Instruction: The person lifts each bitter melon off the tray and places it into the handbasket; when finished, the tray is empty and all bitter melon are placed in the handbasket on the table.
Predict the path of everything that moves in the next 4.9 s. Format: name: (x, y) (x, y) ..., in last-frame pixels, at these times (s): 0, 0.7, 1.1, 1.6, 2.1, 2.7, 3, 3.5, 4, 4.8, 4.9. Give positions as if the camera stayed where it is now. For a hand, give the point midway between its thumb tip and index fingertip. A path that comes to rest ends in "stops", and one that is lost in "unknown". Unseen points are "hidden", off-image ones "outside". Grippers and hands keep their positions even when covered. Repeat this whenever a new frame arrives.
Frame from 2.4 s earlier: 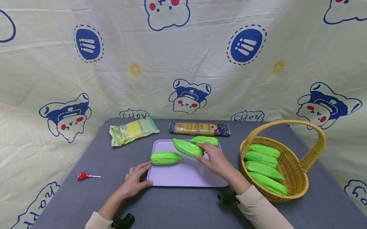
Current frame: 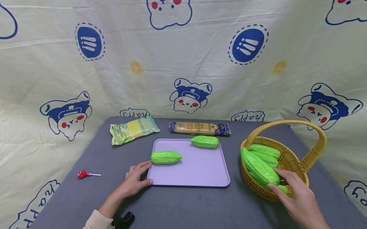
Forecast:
green bitter melon: (260, 167) (278, 167) (284, 168) (289, 169) (290, 170) (288, 173) (289, 173) (289, 172) stops
right hand: (273, 174) (288, 175) (294, 175) (299, 176) (299, 177) (291, 176) (291, 177) (295, 176) (295, 174) (287, 172) (284, 171)

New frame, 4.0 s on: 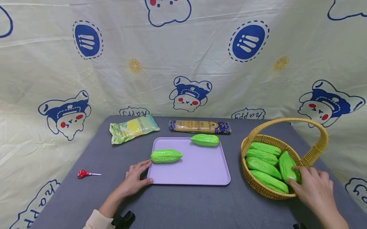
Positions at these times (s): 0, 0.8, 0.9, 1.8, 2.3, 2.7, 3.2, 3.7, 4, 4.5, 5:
right hand: (296, 172) (288, 170) (285, 169) (248, 167) (228, 164) (212, 160) (197, 158) (186, 155) (184, 154) (180, 152) (177, 152)

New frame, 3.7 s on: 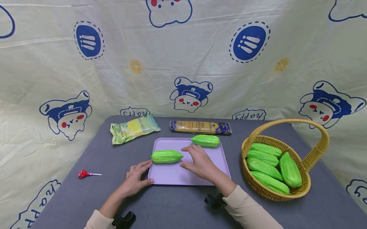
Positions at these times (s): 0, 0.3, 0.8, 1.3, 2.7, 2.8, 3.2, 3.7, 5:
green bitter melon: (167, 156) (167, 156) (167, 156) (167, 157) (169, 155) (170, 155) (176, 153) (189, 152) (230, 155)
right hand: (187, 156) (184, 154) (180, 153) (177, 152) (179, 153) (180, 153) (186, 151) (198, 150) (239, 153)

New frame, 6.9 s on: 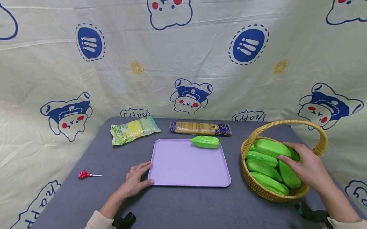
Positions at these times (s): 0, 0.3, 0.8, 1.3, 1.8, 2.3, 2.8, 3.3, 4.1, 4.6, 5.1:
right hand: (285, 148) (283, 144) (279, 142) (278, 144) (278, 146) (277, 142) stops

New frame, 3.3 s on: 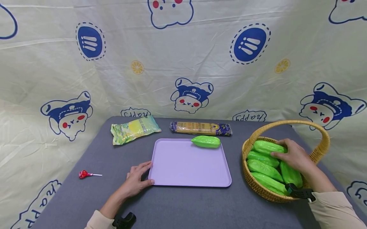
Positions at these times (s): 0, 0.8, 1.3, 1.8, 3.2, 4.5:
right hand: (277, 147) (277, 146) (276, 145) (277, 145) (267, 158) (221, 152)

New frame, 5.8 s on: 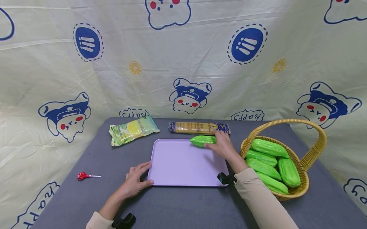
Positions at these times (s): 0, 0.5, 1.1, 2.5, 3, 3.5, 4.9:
green bitter melon: (204, 141) (204, 141) (204, 141) (202, 143) (202, 143) (201, 143) (209, 147)
right hand: (214, 137) (215, 136) (214, 137) (213, 143) (213, 141) (211, 141) (221, 145)

